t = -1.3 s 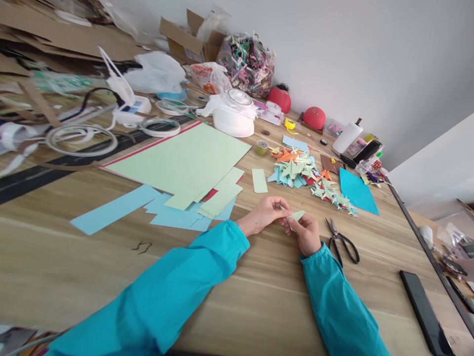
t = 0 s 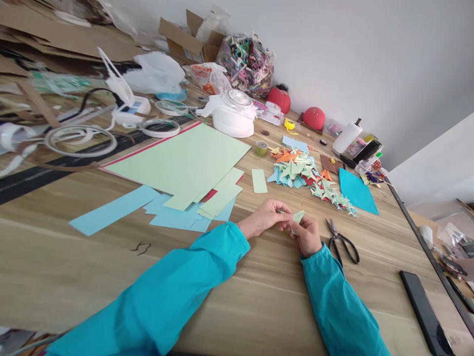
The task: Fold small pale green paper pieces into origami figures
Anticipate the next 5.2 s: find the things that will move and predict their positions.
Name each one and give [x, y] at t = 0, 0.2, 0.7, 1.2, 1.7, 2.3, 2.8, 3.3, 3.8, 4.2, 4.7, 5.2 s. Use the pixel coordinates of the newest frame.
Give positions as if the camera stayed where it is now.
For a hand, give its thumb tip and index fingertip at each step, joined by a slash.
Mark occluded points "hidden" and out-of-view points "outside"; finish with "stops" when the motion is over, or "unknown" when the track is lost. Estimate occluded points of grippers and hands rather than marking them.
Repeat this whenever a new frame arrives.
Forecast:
pale green folded paper: [296, 219] [296, 216] [297, 215] [298, 215] [300, 214] [299, 214] [297, 214] [294, 212] [289, 207] stops
left hand: [298, 217]/[293, 219] [295, 207]/[293, 213] [296, 209]/[291, 210] [294, 210]/[293, 209] [291, 215]/[292, 214] [296, 216]/[282, 222] [293, 202]/[288, 215] [297, 219]/[303, 210] [290, 211]/[296, 202] [293, 207]/[297, 206] [291, 207]/[292, 200] [291, 214]/[293, 203]
right hand: [289, 220]/[288, 224] [289, 219]/[289, 220] [290, 217]/[290, 219] [295, 214]/[293, 219] [300, 212]/[297, 214] [296, 214]/[295, 216] [296, 213]/[294, 217] [297, 214]/[299, 214] [293, 216]/[296, 214] [290, 218]/[292, 216] [291, 218]/[291, 215] [296, 216]/[298, 213]

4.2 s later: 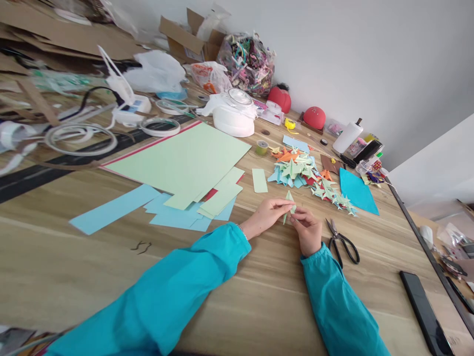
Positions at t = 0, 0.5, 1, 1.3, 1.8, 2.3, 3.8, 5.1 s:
left hand: [294, 207]/[297, 205] [291, 206]/[293, 200] [291, 214]/[293, 202] [292, 215]/[294, 206] [293, 214]/[295, 213] [293, 213]/[295, 212] [297, 221]/[299, 210] [293, 209]/[297, 206]

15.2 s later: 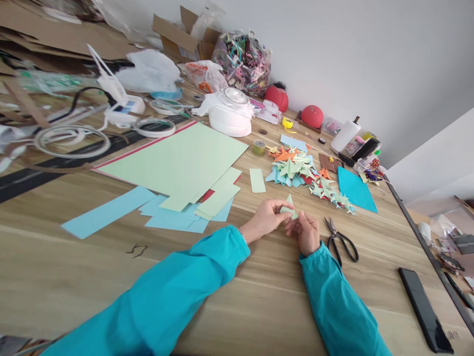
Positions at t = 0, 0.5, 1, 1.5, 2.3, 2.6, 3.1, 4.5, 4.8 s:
right hand: [300, 211]/[290, 222] [298, 211]/[290, 222] [300, 210]/[291, 222] [292, 213]/[292, 214] [297, 210]/[295, 213] stops

